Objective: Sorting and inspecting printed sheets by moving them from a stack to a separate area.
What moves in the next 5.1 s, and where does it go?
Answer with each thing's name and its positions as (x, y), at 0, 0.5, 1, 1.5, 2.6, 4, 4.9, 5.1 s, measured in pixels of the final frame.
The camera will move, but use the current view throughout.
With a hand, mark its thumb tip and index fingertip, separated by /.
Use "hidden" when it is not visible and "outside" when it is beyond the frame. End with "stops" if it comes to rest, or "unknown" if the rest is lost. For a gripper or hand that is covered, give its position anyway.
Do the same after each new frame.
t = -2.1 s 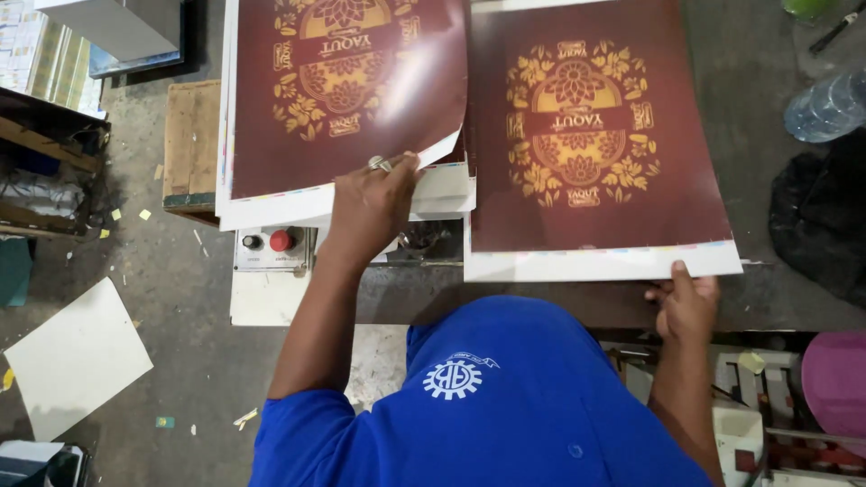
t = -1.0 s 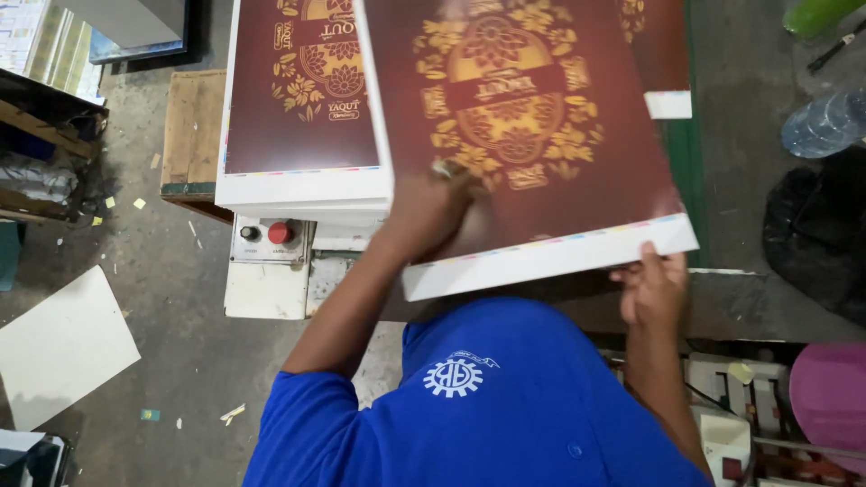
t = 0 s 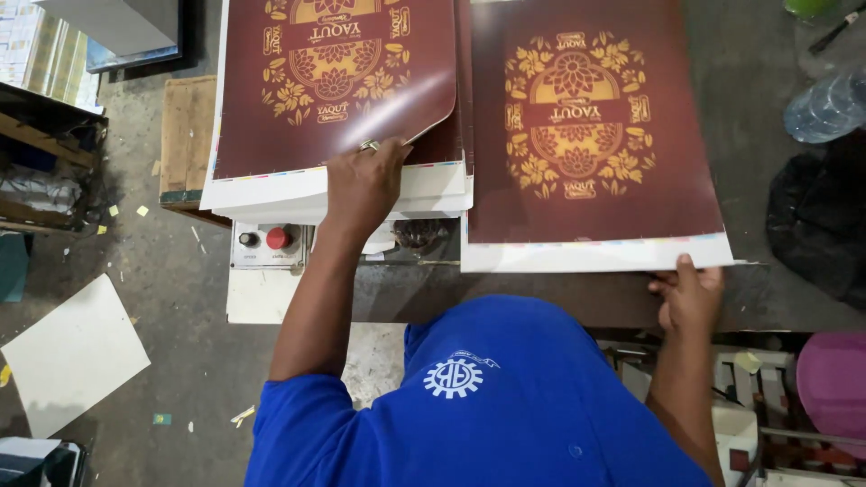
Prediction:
maroon and gold printed sheet: (576, 118) (567, 32) (567, 32) hidden hidden hidden hidden hidden
maroon and gold printed sheet: (337, 47) (303, 53) (409, 84) (554, 89) (588, 70) hidden hidden hidden
maroon and gold printed sheet: hidden (410, 125) (410, 125) (410, 125) (344, 49) (573, 27) outside outside
maroon and gold printed sheet: hidden hidden hidden hidden hidden (318, 33) (310, 37) (333, 59)
left hand: (406, 149)/(401, 152) (357, 137)/(352, 132) (535, 263)/(525, 227) (460, 213)/(421, 150) (363, 187)/(361, 169) (438, 213)/(394, 153) (380, 172)/(378, 164) (458, 207)/(451, 190)
right hand: (685, 255)/(690, 245) (648, 224)/(658, 209) (555, 225)/(542, 209) (692, 252)/(696, 234) (688, 209)/(696, 197) (665, 217)/(677, 203) (612, 153)/(625, 141) (537, 205)/(533, 185)

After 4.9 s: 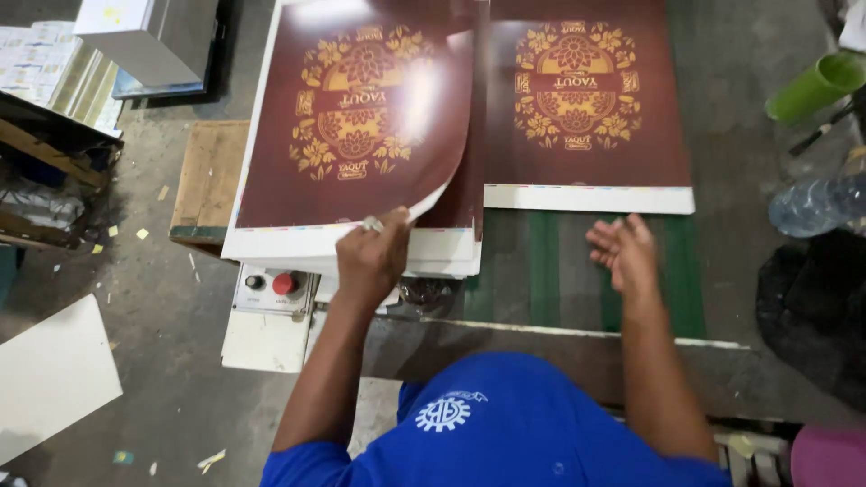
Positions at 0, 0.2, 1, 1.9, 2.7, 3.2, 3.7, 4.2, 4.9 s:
maroon and gold printed sheet: (363, 100) (385, 125) (581, 173) (581, 101) hidden hidden hidden hidden hidden
maroon and gold printed sheet: hidden (257, 165) (257, 165) (374, 104) (566, 147) (599, 191) (589, 125) (622, 103) hidden
maroon and gold printed sheet: hidden hidden hidden hidden (371, 95) (380, 101) (379, 104) (447, 140) (620, 185)
left hand: (408, 224)/(406, 215) (478, 263)/(473, 247) (423, 261)/(407, 212) (404, 223)/(406, 214) (441, 246)/(430, 207) (427, 222)/(424, 207) (418, 211)/(416, 200) (550, 305)/(533, 291) (443, 253)/(433, 210)
right hand: (618, 224)/(630, 213) (547, 265)/(543, 245) (703, 323)/(712, 309) (638, 258)/(650, 246) (684, 309)/(690, 291) (701, 340)/(706, 324) (665, 262)/(662, 253) (563, 288)/(550, 269) (722, 339)/(725, 326)

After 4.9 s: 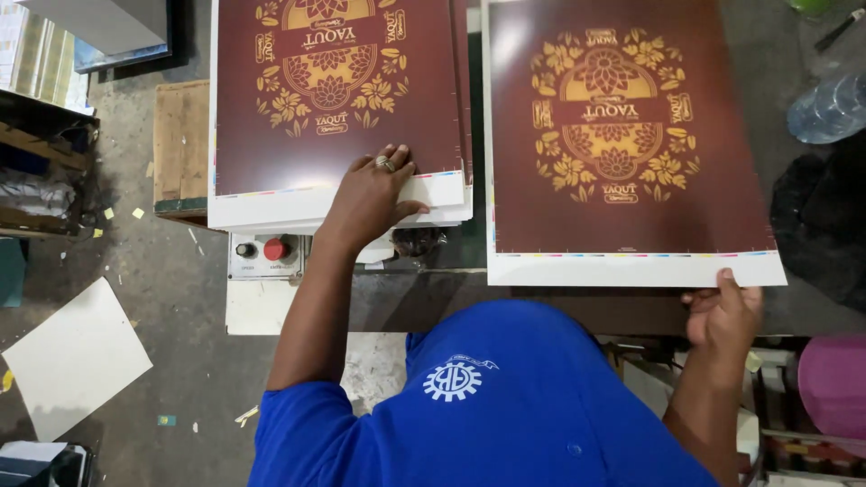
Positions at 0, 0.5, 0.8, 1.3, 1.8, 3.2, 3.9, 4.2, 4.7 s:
maroon and gold printed sheet: (612, 115) (579, 106) (567, 53) (582, 18) hidden hidden hidden hidden hidden
maroon and gold printed sheet: (330, 51) (330, 52) (321, 58) (393, 87) (555, 91) (579, 20) hidden hidden hidden
maroon and gold printed sheet: hidden hidden hidden (230, 90) (230, 90) (370, 67) (575, 87) (601, 125) (561, 70)
left hand: (425, 210)/(410, 165) (394, 166)/(392, 155) (386, 168)/(383, 161) (534, 249)/(509, 236) (437, 214)/(420, 160) (485, 218)/(480, 206) (439, 215)/(426, 154) (431, 197)/(421, 164) (406, 171)/(403, 160)
right hand: (725, 268)/(728, 255) (684, 244)/(690, 233) (671, 179)/(663, 176) (550, 232)/(535, 216) (694, 248)/(698, 234) (565, 223)/(560, 201) (700, 252)/(704, 236) (718, 273)/(718, 261) (662, 204)/(659, 195)

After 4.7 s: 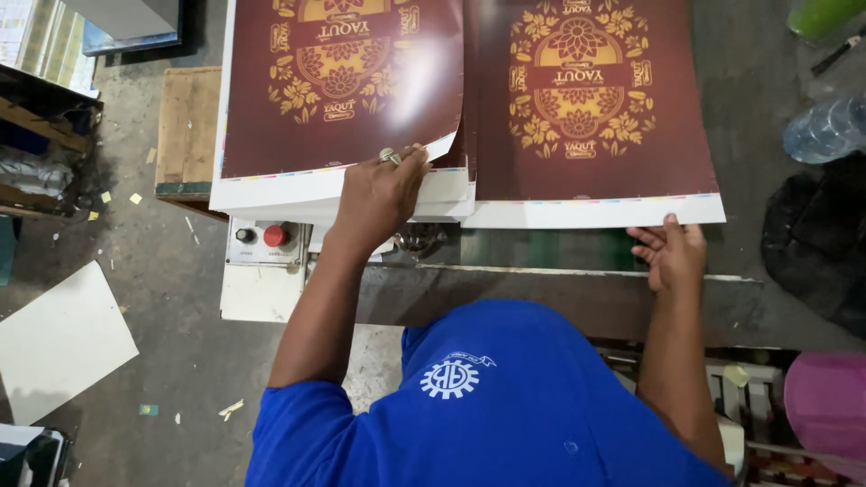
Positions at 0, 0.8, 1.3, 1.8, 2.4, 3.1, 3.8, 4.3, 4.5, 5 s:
maroon and gold printed sheet: (579, 78) (638, 27) hidden hidden hidden hidden hidden hidden hidden hidden
maroon and gold printed sheet: (342, 47) (471, 90) (610, 119) (593, 121) (587, 37) (587, 37) hidden hidden hidden hidden
maroon and gold printed sheet: hidden (284, 65) (284, 65) (357, 41) (383, 68) (551, 92) (623, 138) (597, 89) (583, 46) outside
maroon and gold printed sheet: hidden hidden hidden hidden (243, 82) (243, 82) (355, 43) (347, 41) (346, 35) (323, 15)
left hand: (422, 165)/(421, 154) (508, 216)/(496, 204) (448, 204)/(441, 155) (429, 157)/(427, 150) (487, 218)/(483, 209) (463, 186)/(458, 173) (446, 186)/(438, 173) (424, 164)/(418, 167) (424, 171)/(420, 169) (426, 173)/(425, 161)
right hand: (669, 217)/(667, 208) (630, 240)/(627, 224) (735, 287)/(741, 274) (708, 274)/(712, 261) (617, 238)/(619, 221) (688, 260)/(694, 240) (734, 298)/(738, 283) (699, 237)/(705, 227) (690, 183)/(694, 172) (617, 150)/(625, 136)

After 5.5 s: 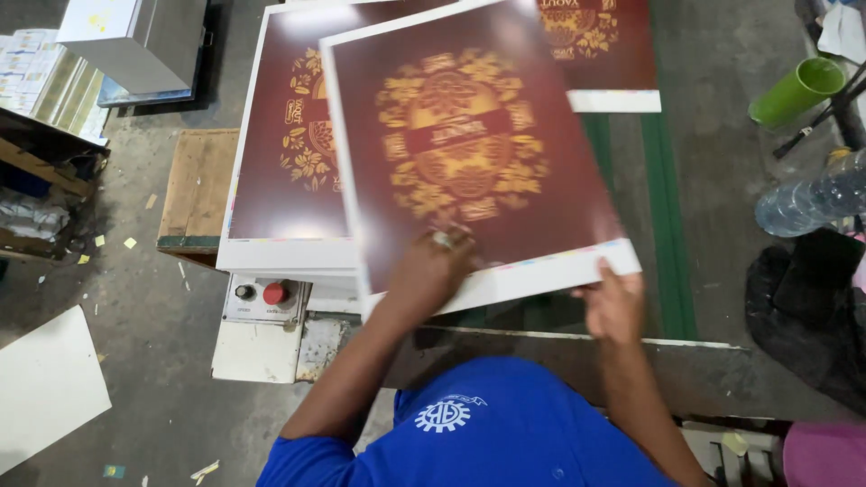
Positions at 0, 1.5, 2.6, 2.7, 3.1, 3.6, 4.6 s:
maroon and gold printed sheet: (460, 135) (575, 50) (575, 50) hidden hidden hidden hidden
maroon and gold printed sheet: (298, 122) (401, 136) (583, 189) (578, 180) (572, 122) (584, 35) (584, 35)
maroon and gold printed sheet: hidden (352, 102) (352, 102) (352, 102) (351, 110) (356, 108) (604, 150)
left hand: (472, 263)/(468, 250) (508, 271)/(499, 262) (439, 261)/(433, 227) (439, 259)/(432, 232) (427, 243)/(425, 239) (410, 237)/(411, 221) (441, 256)/(428, 213)
right hand: (603, 259)/(601, 240) (552, 274)/(543, 258) (690, 321)/(694, 309) (676, 309)/(681, 298) (647, 234)/(648, 226) (630, 197)/(632, 187) (708, 296)/(713, 285)

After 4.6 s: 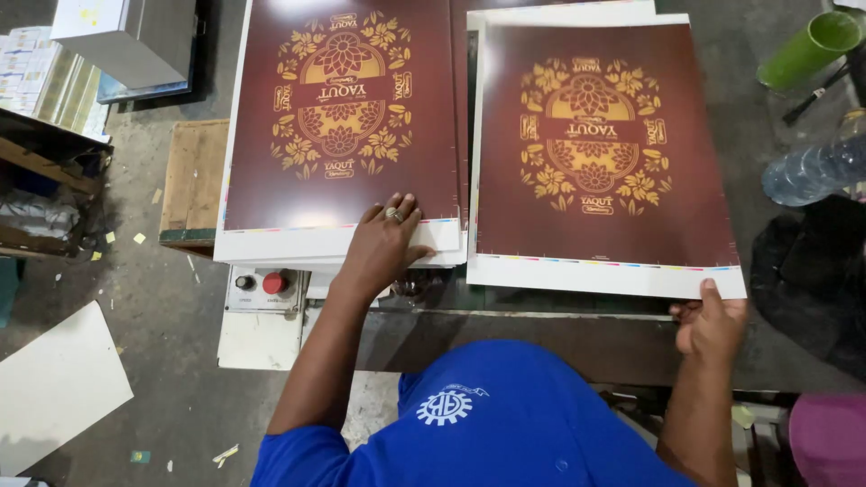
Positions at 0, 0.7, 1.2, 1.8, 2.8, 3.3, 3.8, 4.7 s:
maroon and gold printed sheet: (593, 134) (555, 65) (566, 29) (566, 29) hidden hidden hidden hidden
maroon and gold printed sheet: (342, 95) (335, 105) (361, 102) (467, 107) (585, 75) outside outside hidden
maroon and gold printed sheet: hidden hidden (247, 157) (247, 157) (247, 157) (333, 86) (421, 42) (565, 56)
maroon and gold printed sheet: hidden hidden hidden hidden hidden hidden (274, 97) (344, 85)
left hand: (431, 250)/(416, 208) (404, 226)/(403, 224) (438, 222)/(440, 203) (552, 274)/(543, 269) (415, 254)/(405, 228) (391, 239)/(392, 219) (522, 214)/(516, 189) (398, 260)/(405, 228)
right hand: (707, 278)/(712, 266) (660, 169)/(656, 163) (558, 251)/(559, 228) (518, 289)/(523, 260) (650, 197)/(656, 186) (621, 94)/(616, 92) (517, 215)/(518, 195) (654, 176)/(658, 167)

